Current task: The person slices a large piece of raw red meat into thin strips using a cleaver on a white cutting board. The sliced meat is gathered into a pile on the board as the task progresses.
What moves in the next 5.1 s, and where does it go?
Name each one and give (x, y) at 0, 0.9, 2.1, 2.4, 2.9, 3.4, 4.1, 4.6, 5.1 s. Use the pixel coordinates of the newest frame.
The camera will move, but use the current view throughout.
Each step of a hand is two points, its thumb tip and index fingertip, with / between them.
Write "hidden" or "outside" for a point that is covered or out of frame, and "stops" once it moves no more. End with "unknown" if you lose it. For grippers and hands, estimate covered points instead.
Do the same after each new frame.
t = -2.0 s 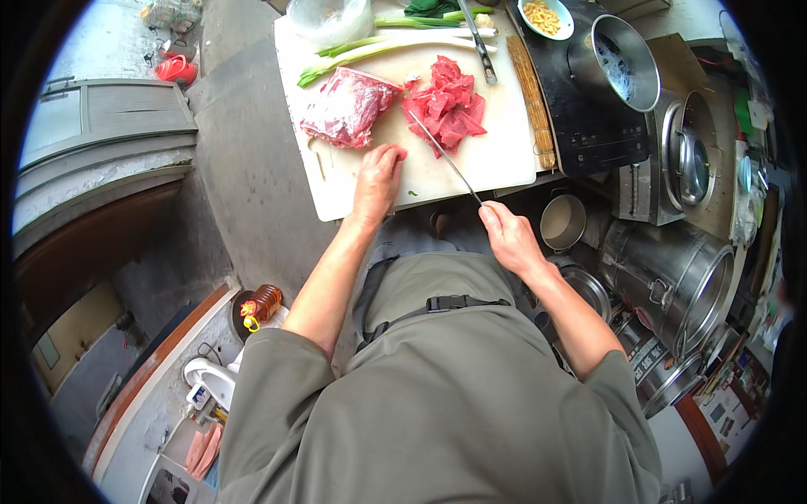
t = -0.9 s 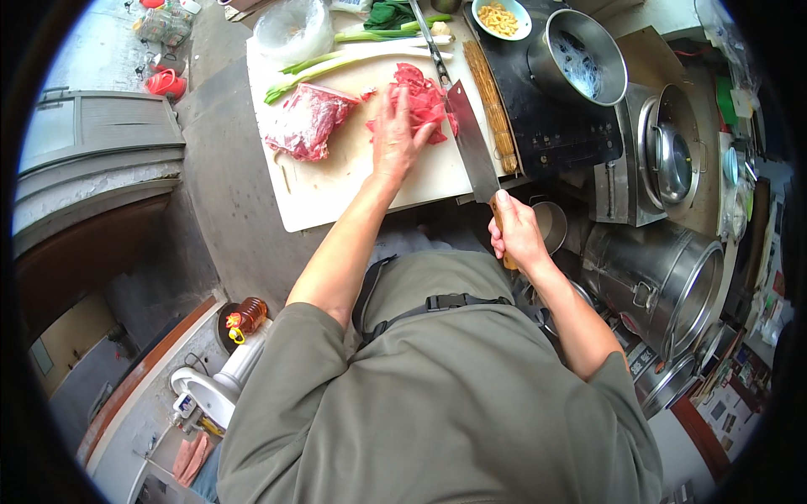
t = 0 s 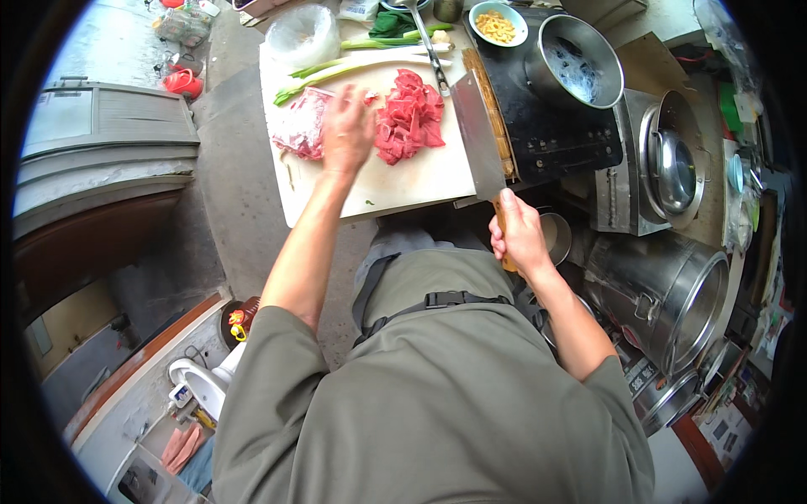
steel cleaver with wooden handle: (482, 149) (371, 171) (358, 146) (359, 146) (334, 159) (324, 167) (328, 167) (331, 170) (324, 172)
large chunk of raw meat with white fat: (306, 123) (325, 146) (324, 158) (319, 157) (333, 151) (328, 163) (317, 174) stops
left hand: (378, 116)/(364, 91) (333, 184)/(305, 126) (300, 179)/(302, 146) (304, 174)/(299, 141) (337, 187)/(314, 142) (327, 196)/(310, 146) (308, 155)/(308, 148) stops
right hand: (505, 189)/(491, 214) (392, 214)/(396, 217) (387, 173)/(384, 195) (386, 177)/(385, 197) (357, 201)/(373, 201) (346, 205)/(364, 212) (346, 202)/(366, 207) (338, 197)/(364, 213) (323, 195)/(351, 210)

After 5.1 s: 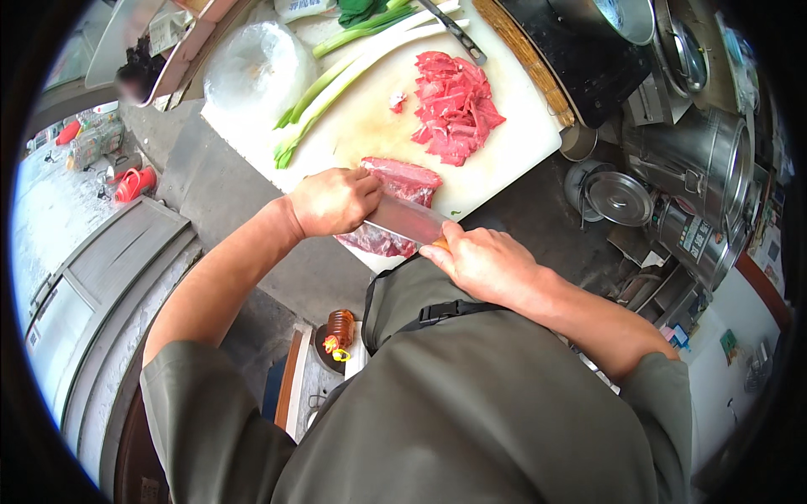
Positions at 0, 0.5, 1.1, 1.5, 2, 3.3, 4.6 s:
steel cleaver with wooden handle: (401, 217) (406, 215) (402, 214) (408, 214) (403, 210) (411, 203) (400, 206)
left hand: (364, 209)/(363, 201) (366, 214)/(365, 205) (364, 209)/(364, 199) (370, 212)/(369, 203) (368, 207)/(368, 198) (378, 201)/(378, 190) (369, 198)/(368, 191)
right hand: (429, 250)/(455, 241) (441, 242)/(458, 225) (432, 244)/(454, 226) (440, 239)/(452, 216) (433, 239)/(448, 215) (443, 225)/(444, 198) (427, 228)/(448, 205)

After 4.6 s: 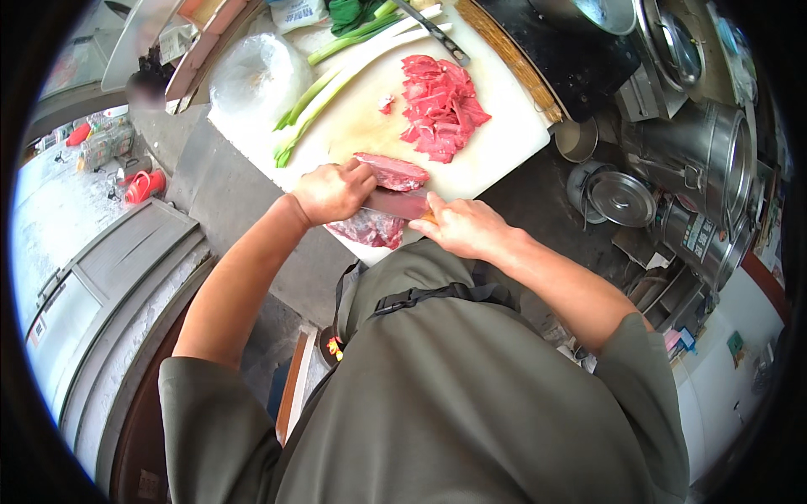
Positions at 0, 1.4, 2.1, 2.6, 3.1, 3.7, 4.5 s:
steel cleaver with wooden handle: (391, 203) (390, 186) (388, 168) (446, 154) (512, 157) (469, 173) (494, 162)
large chunk of raw meat with white fat: (373, 217) (373, 217) (380, 193) (340, 161) (325, 166) stops
small flat slab of red meat: (393, 171) (393, 171) (397, 165) (416, 136) (425, 134) (421, 205) (423, 201)
left hand: (362, 196)/(360, 189) (385, 199)/(362, 171) (400, 219)/(350, 166) (359, 184)/(317, 132) (403, 139)/(408, 102) (412, 225)/(402, 206) (409, 180)/(403, 166)
right hand: (415, 223)/(438, 202) (422, 200)/(431, 184) (426, 184)/(430, 177) (491, 185)/(499, 207) (550, 207)/(529, 212) (516, 195)/(523, 210) (538, 200)/(531, 201)

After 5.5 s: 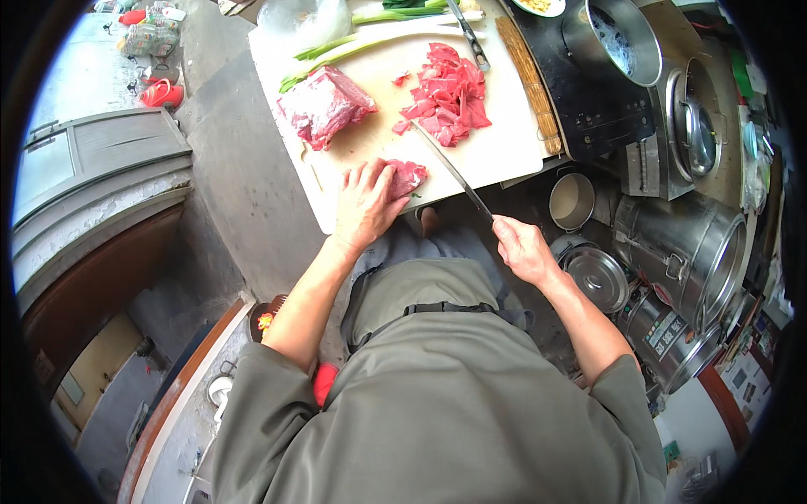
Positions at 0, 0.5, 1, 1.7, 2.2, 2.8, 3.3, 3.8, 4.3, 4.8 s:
steel cleaver with wooden handle: (459, 179) (453, 169) (452, 176) (464, 178) (444, 179) (425, 199) (437, 204) (437, 211) (422, 195) (426, 197)
left hand: (399, 201)/(391, 165) (386, 204)/(363, 168) (371, 199)/(365, 173) (393, 187)/(387, 164) (388, 189)/(387, 154) (394, 207)/(403, 186) (396, 202)/(397, 183) stops
right hand: (493, 224)/(487, 222) (490, 217)/(484, 214) (489, 219)/(482, 228) (497, 220)/(490, 241) (481, 221)/(472, 228) (470, 238)/(476, 226) (483, 241)/(488, 237) (484, 251)/(489, 238) (463, 234)/(468, 221) (474, 232)/(476, 228)

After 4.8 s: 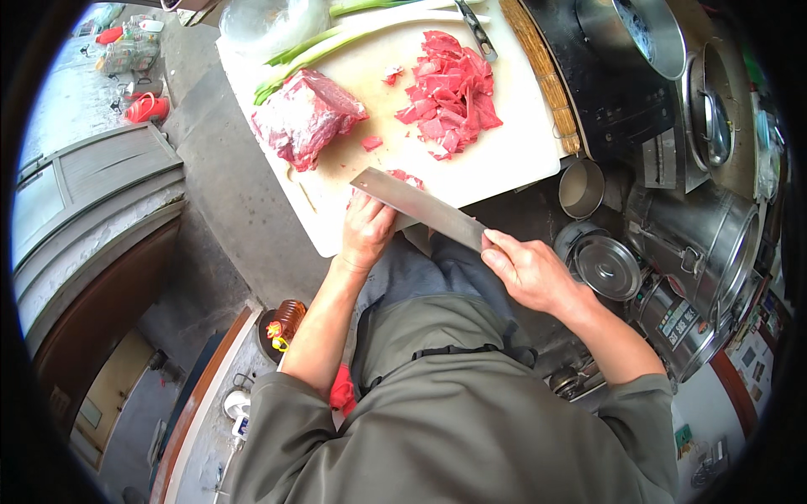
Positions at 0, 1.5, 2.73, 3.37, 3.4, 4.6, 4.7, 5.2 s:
steel cleaver with wooden handle: (432, 213) (445, 223) (442, 222) (427, 186) (428, 183) (417, 193) (419, 188) (428, 215)
right hand: (489, 251)/(490, 244) (499, 265)/(503, 263) (496, 264)/(499, 260) (475, 225)/(471, 218) (476, 227)/(473, 220) (461, 227)/(463, 226) (467, 221)/(466, 222) (477, 258)/(479, 253)

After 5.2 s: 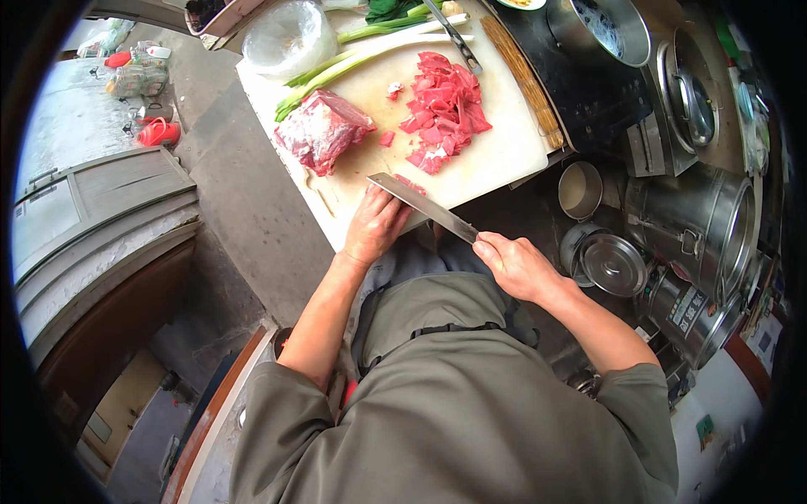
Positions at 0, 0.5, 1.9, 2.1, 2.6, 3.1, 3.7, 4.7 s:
steel cleaver with wooden handle: (432, 210) (432, 211) (494, 174) (493, 177) (486, 181) (436, 214) (439, 220) (420, 191)
left hand: (407, 212)/(407, 194) (406, 213)/(405, 194) (407, 149)/(409, 130) (410, 144)/(407, 138) (393, 123)/(399, 97) (396, 213)/(404, 195) stops
right hand: (478, 244)/(480, 243) (474, 241)/(479, 242) (518, 224)/(511, 213) (520, 228)/(513, 216) (513, 229)/(506, 220) (479, 251)/(480, 243) (485, 258)/(489, 250) (463, 220)/(465, 217)

